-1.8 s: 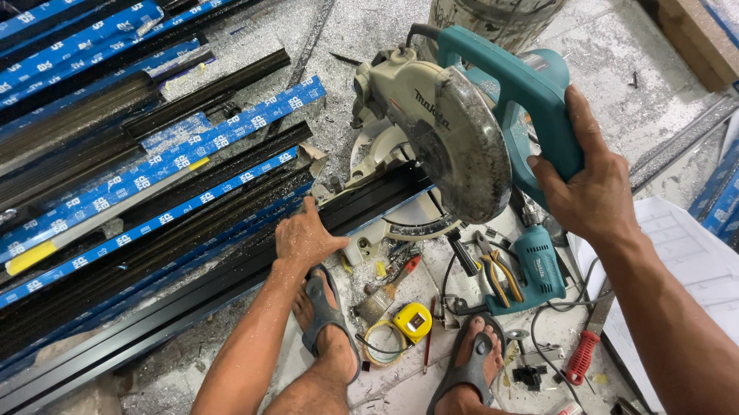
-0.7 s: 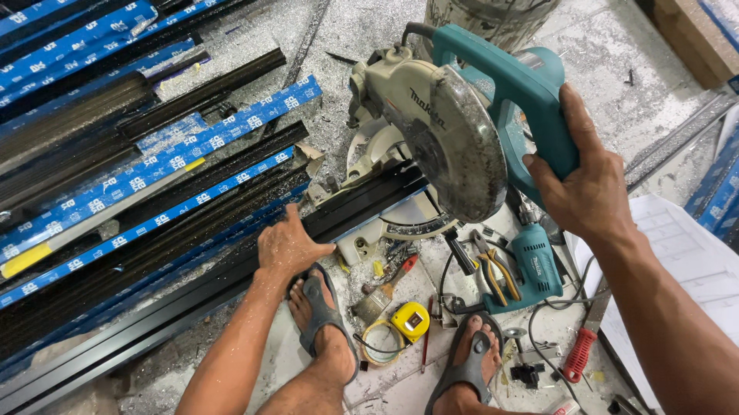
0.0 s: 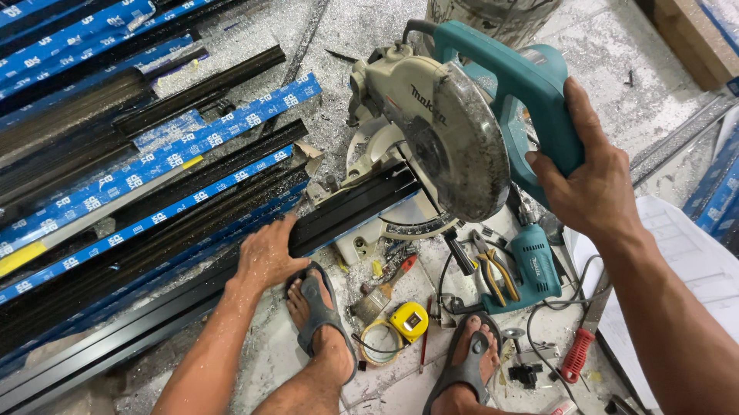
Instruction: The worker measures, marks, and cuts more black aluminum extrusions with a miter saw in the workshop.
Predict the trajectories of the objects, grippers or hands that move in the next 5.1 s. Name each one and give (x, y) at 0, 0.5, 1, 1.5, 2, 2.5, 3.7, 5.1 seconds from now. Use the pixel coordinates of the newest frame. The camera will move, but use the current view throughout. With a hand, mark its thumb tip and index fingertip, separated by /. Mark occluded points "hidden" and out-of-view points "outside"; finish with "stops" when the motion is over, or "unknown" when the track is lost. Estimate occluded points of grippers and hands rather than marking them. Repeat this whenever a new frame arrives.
left hand: (308, 260)/(292, 216) (314, 257)/(297, 215) (324, 252)/(297, 209) (329, 249)/(300, 206) (333, 246)/(303, 204) (335, 244)/(306, 201) (338, 243)/(306, 197) (341, 242)/(310, 199)

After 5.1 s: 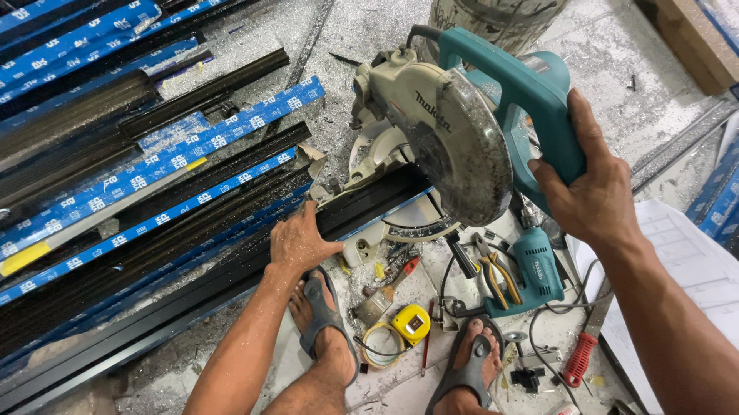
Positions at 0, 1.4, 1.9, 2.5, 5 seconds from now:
long black aluminum extrusion: (217, 286) (217, 286) (216, 286) (218, 287) (219, 320)
Makita miter saw with teal handle: (464, 135) (464, 133) (465, 132) (465, 133) (461, 112)
left hand: (344, 243)/(313, 201) (338, 246)/(306, 204) (340, 244)/(309, 201) (344, 243)/(310, 199) (370, 275)/(349, 240)
right hand: (537, 166)/(577, 90) (537, 165)/(580, 91) (537, 166)/(578, 91) (538, 165)/(578, 91) (568, 96)/(588, 55)

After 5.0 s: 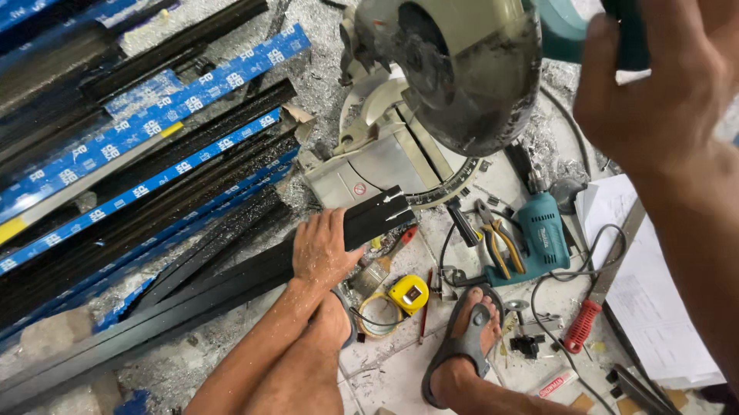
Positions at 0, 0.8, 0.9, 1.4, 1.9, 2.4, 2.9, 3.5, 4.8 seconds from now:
long black aluminum extrusion: (208, 297) (221, 294) (222, 294) (221, 292) (220, 289) (221, 288) (226, 288) (250, 275) (220, 254)
small aluminum profile offcut: (445, 285) (450, 277) (447, 256) (402, 204) (400, 201) (400, 203) (402, 202) (405, 201) (431, 277)
left hand: (367, 247)/(343, 210) (368, 250)/(353, 205) (373, 247)/(359, 202) (403, 237)/(379, 184) (403, 225)/(381, 179) (404, 226)/(382, 179) (406, 226)/(385, 178) (407, 225)/(383, 179) (336, 215)/(298, 166)
right hand: (604, 31)/outside (456, 298)/(439, 251) (453, 281)/(445, 230) (423, 223)/(386, 174) (419, 222)/(386, 165) (427, 246)/(424, 192) (428, 248)/(425, 194) (426, 221)/(418, 160) unknown

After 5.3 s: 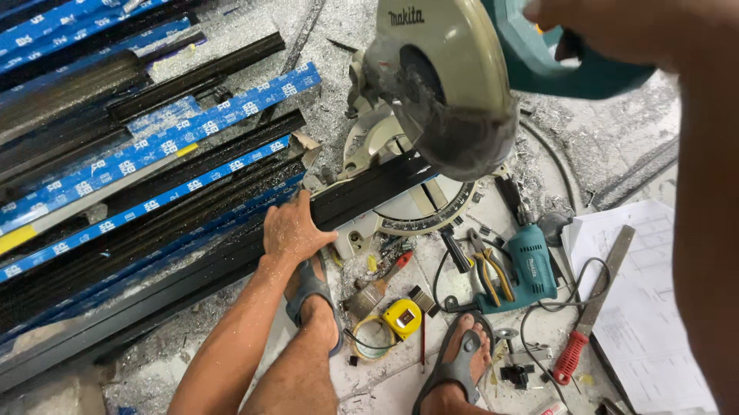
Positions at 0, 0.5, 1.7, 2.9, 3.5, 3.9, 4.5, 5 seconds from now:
Makita miter saw with teal handle: (457, 75) (453, 107) (459, 117) stops
right hand: (537, 9)/(551, 28) (541, 117)/(566, 12) (540, 139)/(567, 50) (540, 141)/(570, 55) (537, 142)/(568, 56) (538, 144)/(569, 59) (539, 138)/(570, 47) (538, 142)/(571, 55)

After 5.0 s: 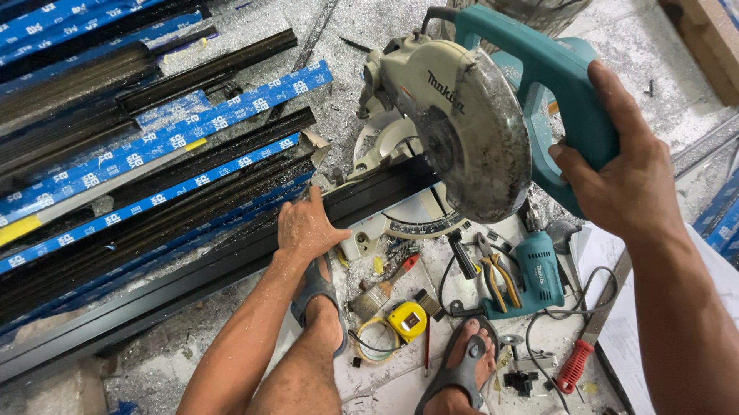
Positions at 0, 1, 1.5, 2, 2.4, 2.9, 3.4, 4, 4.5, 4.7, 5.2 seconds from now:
right hand: (558, 151)/(597, 64) (560, 146)/(596, 52) (559, 151)/(598, 64) (557, 157)/(596, 74) (555, 161)/(594, 81) (554, 162)/(594, 85) (552, 166)/(593, 89) (552, 167)/(592, 94) (551, 167)/(591, 94) (552, 168)/(591, 94) (562, 122)/(605, 19)

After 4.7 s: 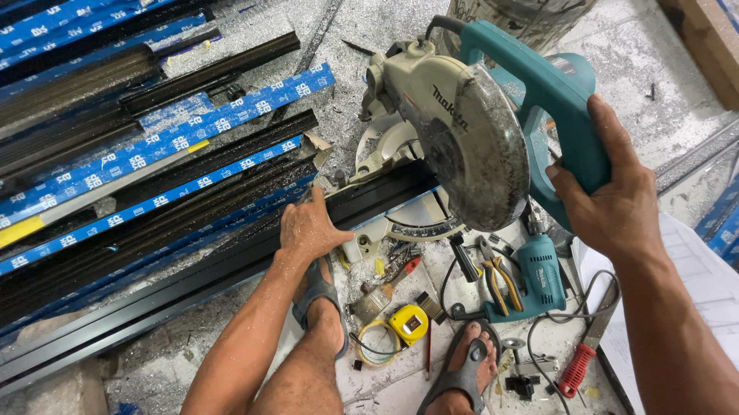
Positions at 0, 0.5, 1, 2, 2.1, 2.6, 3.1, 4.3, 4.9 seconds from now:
long black aluminum extrusion: (222, 271) (223, 272) (207, 310) (211, 313) (209, 314) (209, 310) (210, 312) (225, 307) (231, 308)
Makita miter saw with teal handle: (478, 137) (480, 119) stops
small aluminum profile offcut: (431, 307) (431, 307) (431, 307) (426, 287) (426, 285) (426, 264) (394, 225) (401, 231) (405, 235)
left hand: (355, 235)/(317, 182) (353, 236)/(315, 185) (307, 292)/(285, 257) (369, 273)/(356, 227) (369, 275)/(357, 228) (366, 273)/(357, 229) (397, 263)/(375, 210) (396, 258)/(380, 209) (398, 261)/(383, 215)
right hand: (555, 172)/(595, 98) (566, 126)/(609, 24) unknown

